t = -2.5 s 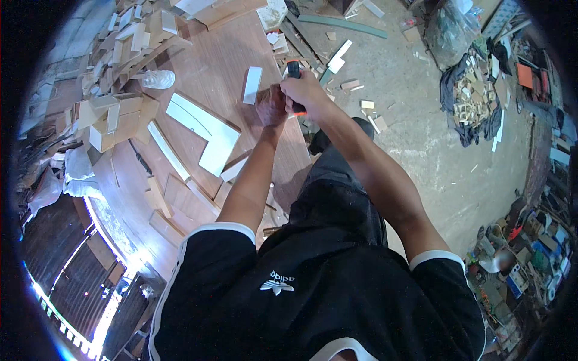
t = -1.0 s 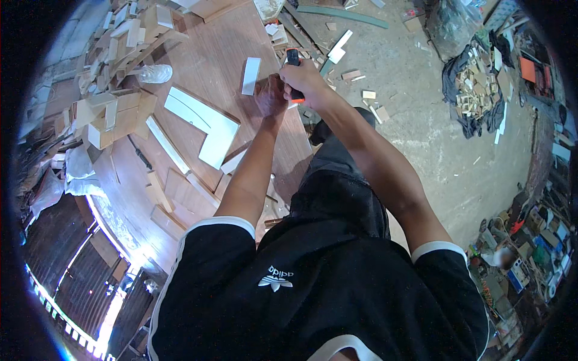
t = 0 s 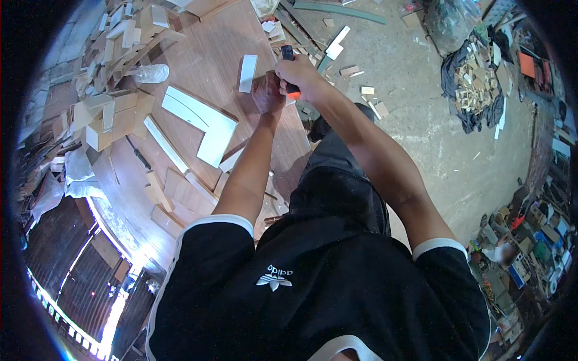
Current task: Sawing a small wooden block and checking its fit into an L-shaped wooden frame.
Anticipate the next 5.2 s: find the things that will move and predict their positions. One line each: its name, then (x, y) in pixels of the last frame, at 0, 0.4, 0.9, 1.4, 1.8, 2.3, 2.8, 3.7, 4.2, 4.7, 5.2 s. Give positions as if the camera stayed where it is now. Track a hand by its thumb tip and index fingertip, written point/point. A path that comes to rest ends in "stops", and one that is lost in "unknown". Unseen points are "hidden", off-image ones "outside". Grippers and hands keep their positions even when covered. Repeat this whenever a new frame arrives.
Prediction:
hand saw with orange and black handle: (290, 71) (293, 74) (293, 74) (289, 76) (295, 72) (290, 72) (305, 79) (340, 91) (338, 107) (339, 115) (330, 114)
left hand: (288, 79)/(277, 77) (286, 82)/(274, 81) (288, 79)/(278, 78) (288, 79)/(277, 79) (287, 78)/(279, 77) (288, 78)/(277, 79) (284, 76)/(277, 76) (288, 77)/(281, 81) (294, 100)/(283, 85) stops
right hand: (278, 70)/(281, 70) (274, 73)/(277, 74) (277, 72)/(281, 73) (276, 73)/(280, 74) (278, 71)/(282, 72) (276, 70)/(278, 72) (287, 76)/(291, 76) (331, 102)/(332, 95) (334, 128)/(340, 122) (336, 135)/(342, 128) (328, 134)/(333, 129)

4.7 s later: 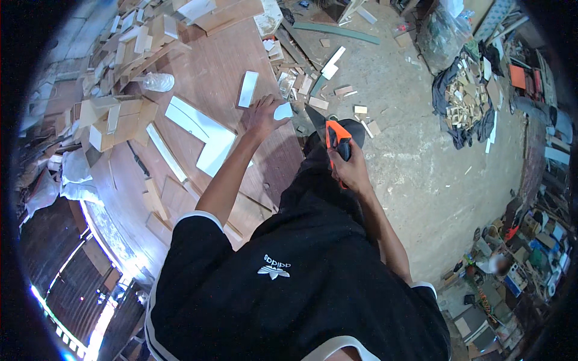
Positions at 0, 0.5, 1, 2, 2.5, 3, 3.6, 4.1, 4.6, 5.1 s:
hand saw with orange and black handle: (331, 131) (324, 131) (371, 104) (408, 136) (379, 182) (324, 199) (274, 174) (264, 169) stops
small white-faced wooden block: (283, 111) (284, 111) (301, 93) (361, 162) (349, 216) (311, 221) (290, 240) (280, 254) (284, 259) (279, 251)
narrow white-faced wooden plank: hidden hidden hidden (283, 245) (283, 245) (283, 245) (283, 245) (283, 245) (283, 239) (278, 215)
left hand: (288, 120)/(283, 103) (290, 119)/(283, 101) (300, 99)/(302, 91) (348, 151)/(350, 139) (346, 220)/(353, 197) (314, 224)/(305, 211) (298, 242)/(284, 242) (286, 255)/(282, 254) (286, 266)/(282, 258) (278, 261)/(276, 252)
right hand: (329, 150)/(334, 143) (322, 149)/(326, 144) (359, 131)/(360, 123) (385, 161)/(394, 143) (383, 188)/(381, 179) (343, 211)/(340, 200) (309, 195)/(293, 185) (297, 196)/(285, 186) (296, 228)/(276, 219) (290, 212)/(273, 197)

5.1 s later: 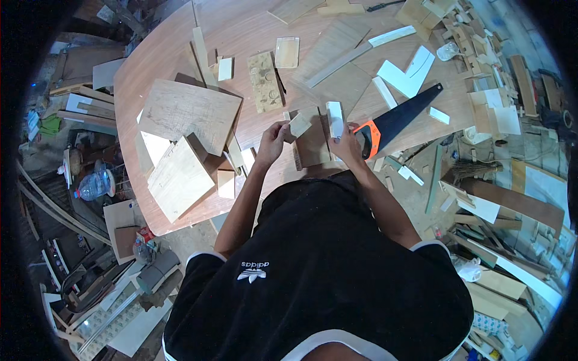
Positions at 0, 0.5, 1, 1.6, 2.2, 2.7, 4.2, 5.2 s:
small white-faced wooden block: (297, 127) (307, 118) (302, 112) (303, 113) stops
narrow white-faced wooden plank: (336, 127) (336, 141) (336, 141) (336, 141) (328, 131) (323, 130) stops
left hand: (286, 125)/(291, 123) (299, 119)/(299, 114) (280, 117)/(280, 119) (285, 113)/(284, 119) (301, 121)/(297, 106) (299, 119)/(300, 113) (300, 119)/(300, 113) (307, 120)/(310, 109)
right hand: (333, 140)/(346, 123) (316, 125)/(318, 112) (312, 114)/(313, 106) (315, 117)/(313, 105) (326, 129)/(332, 116) (319, 130)/(324, 118) (317, 136)/(324, 132) (316, 135)/(322, 127)

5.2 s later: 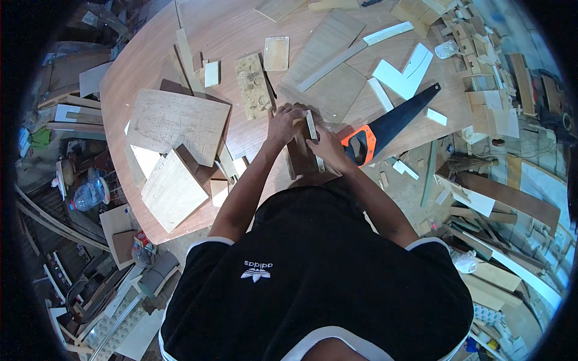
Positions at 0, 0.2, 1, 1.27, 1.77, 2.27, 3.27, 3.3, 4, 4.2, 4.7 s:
narrow white-faced wooden plank: (314, 137) (313, 137) (319, 138) (317, 137) (317, 137) (316, 138) (315, 138) (315, 138) (326, 136) (337, 143) (374, 165)
left hand: (300, 124)/(302, 112) (303, 122)/(305, 112) (284, 109)/(285, 100) (258, 115)/(259, 112) (289, 122)/(283, 107) (288, 120)/(290, 118) (261, 140)/(264, 136) (261, 141)/(265, 138) (258, 141)/(259, 136) (275, 138)/(277, 133) (332, 129)/(332, 120)
right hand: (309, 139)/(315, 130) (312, 140)/(315, 130) (320, 146)/(321, 133) (320, 146)/(325, 131) (315, 147)/(321, 129) (315, 146)/(320, 129) (311, 148)/(322, 141) (311, 149)/(322, 142) (321, 151)/(329, 144) (335, 159)/(338, 151) (365, 178)/(366, 173)

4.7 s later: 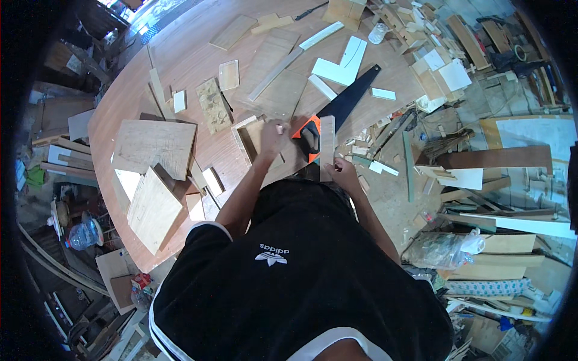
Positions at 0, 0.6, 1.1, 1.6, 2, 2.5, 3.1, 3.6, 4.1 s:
small white-faced wooden block: (247, 122) (262, 108) (317, 79) (332, 80) (339, 83) (350, 82) (328, 72) stops
narrow white-faced wooden plank: (327, 147) (309, 135) (319, 120) stops
left hand: (285, 129)/(283, 121) (271, 109)/(265, 102) (314, 83)/(307, 83) (320, 82)/(320, 82) (315, 88)/(308, 71) (323, 91)/(322, 67) (318, 79)/(319, 79) stops
right hand: (325, 166)/(327, 163) (311, 150)/(315, 151) (329, 103)/(326, 102) (329, 93)/(331, 89) (336, 88)/(338, 94) (347, 90)/(347, 89) (327, 81)/(328, 64) (327, 91)/(328, 66) (329, 88)/(328, 65)

